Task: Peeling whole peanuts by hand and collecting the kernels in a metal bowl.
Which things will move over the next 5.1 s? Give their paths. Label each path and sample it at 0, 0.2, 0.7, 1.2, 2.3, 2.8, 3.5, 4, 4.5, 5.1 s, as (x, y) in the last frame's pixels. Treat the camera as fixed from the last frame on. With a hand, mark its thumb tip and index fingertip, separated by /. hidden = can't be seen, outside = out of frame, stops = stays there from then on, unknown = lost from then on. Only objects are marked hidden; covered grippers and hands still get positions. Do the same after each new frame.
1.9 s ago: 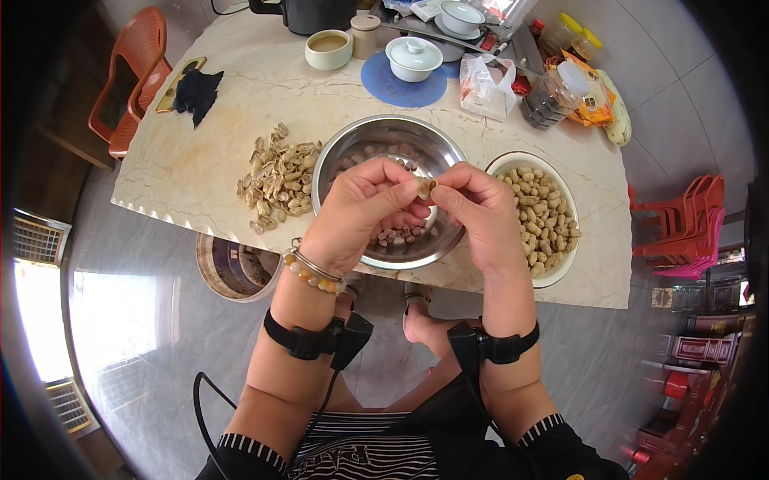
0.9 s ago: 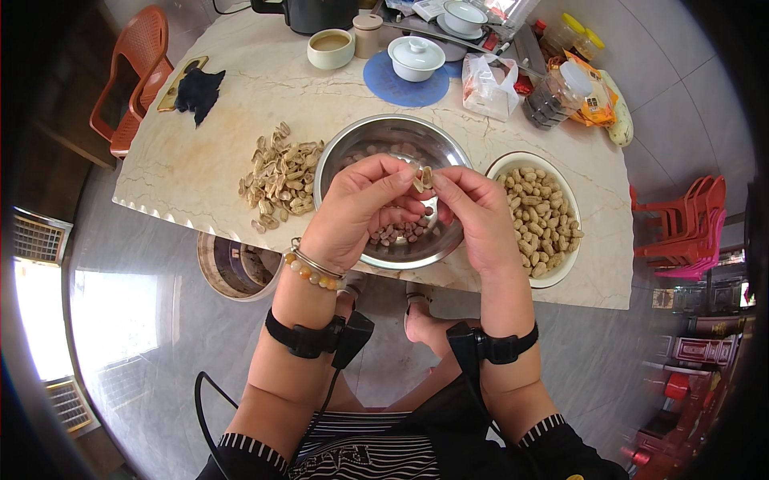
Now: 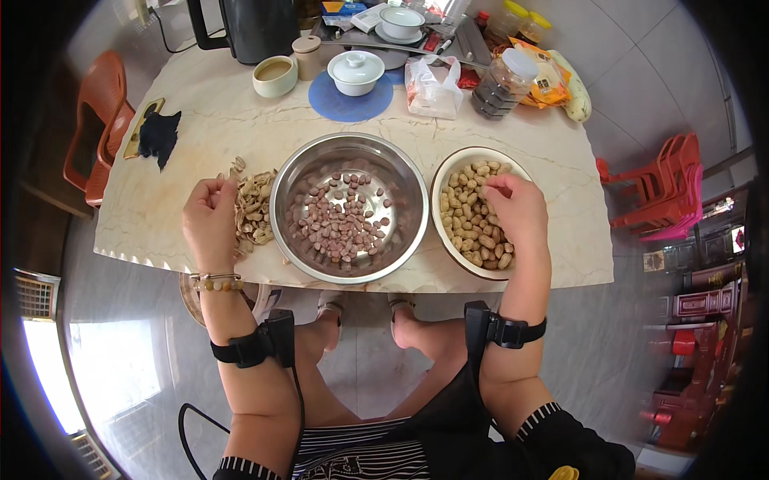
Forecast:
peanut pod: hidden hidden hidden (393, 203) (374, 183) (379, 184) (357, 185) (359, 182) (352, 175) (340, 171)
left hand: (226, 173)/(229, 183) (241, 179)/(238, 188) (300, 174)/(299, 176) (378, 191)/(393, 215) (354, 182)/(382, 189) (365, 186)/(390, 206) (337, 170)/(361, 197) (346, 175)/(362, 200) (344, 180)/(359, 195) (331, 174)/(340, 192)
right hand: (487, 191)/(491, 185) (495, 198)/(500, 189) (493, 195)/(500, 190) (394, 218)/(396, 202) (369, 194)/(364, 177) (378, 192)/(377, 187) (366, 192)/(352, 178) (370, 183)/(348, 166) (364, 184)/(352, 175) (355, 198)/(354, 172)

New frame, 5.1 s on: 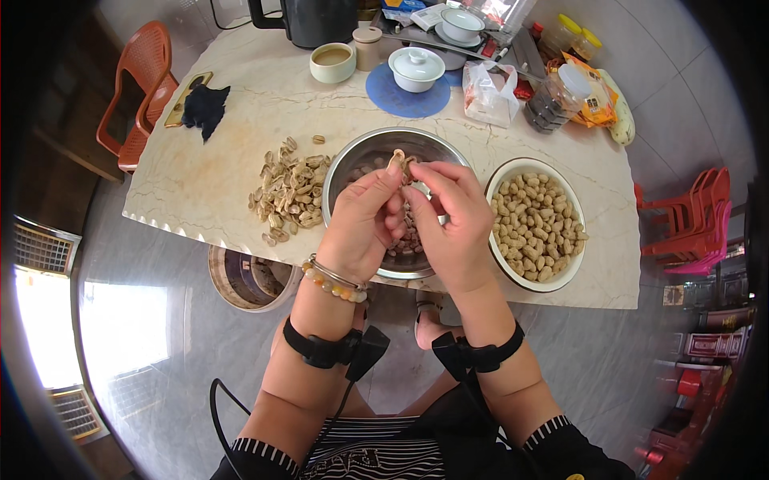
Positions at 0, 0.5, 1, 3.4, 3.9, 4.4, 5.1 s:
peanut pod: hidden hidden hidden hidden hidden (506, 195) (411, 175)
left hand: (391, 166)/(398, 185) (393, 168)/(396, 189) (344, 144)/(349, 150) unknown
right hand: (413, 193)/(416, 167) (411, 191)/(416, 177) (417, 205)/(424, 188) (540, 209)/(549, 208) (538, 211)/(546, 209) (498, 207)/(508, 196) (402, 184)/(399, 167)

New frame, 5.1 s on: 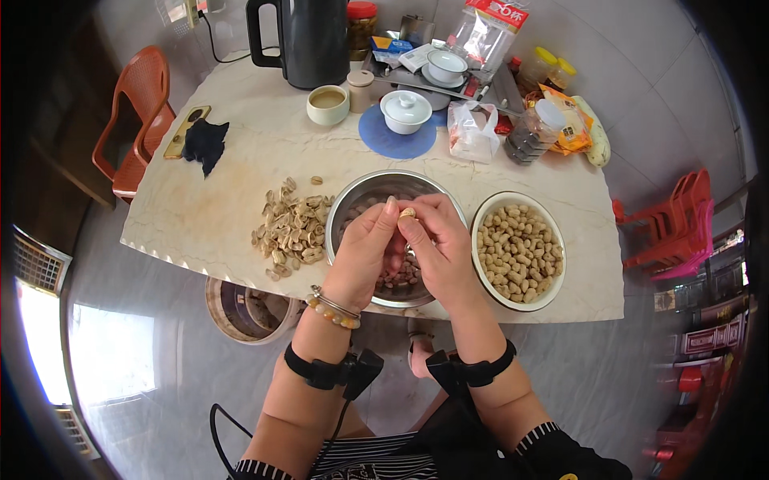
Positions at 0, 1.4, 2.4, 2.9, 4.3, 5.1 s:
peanut pod: (407, 214) (392, 214) (399, 227) (402, 228) (401, 217) (363, 190)
left hand: (388, 199)/(410, 220) (373, 194)/(401, 201) (392, 210)/(408, 212) (398, 214)/(411, 209) (393, 209)/(398, 208) (356, 197)/(361, 202)
right hand: (400, 222)/(396, 207) (401, 213)/(386, 227) (407, 223)/(403, 222) (411, 216)/(407, 223) (402, 226)/(405, 212) (417, 223)/(415, 215)

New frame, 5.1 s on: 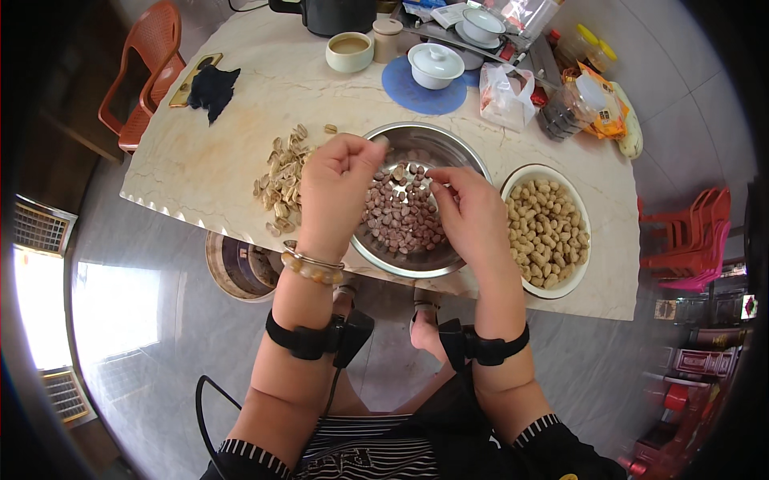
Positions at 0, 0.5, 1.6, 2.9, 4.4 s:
peanut pod: hidden hidden hidden (535, 194) (443, 185)
left hand: (372, 150)/(378, 156) (388, 178)/(392, 172) (384, 164)/(380, 163) (451, 203)/(451, 194) (422, 169)/(447, 198)
right hand: (438, 186)/(437, 177) (571, 175)/(569, 163) (571, 191)/(567, 180) (539, 204)/(539, 187) (433, 196)/(431, 177)

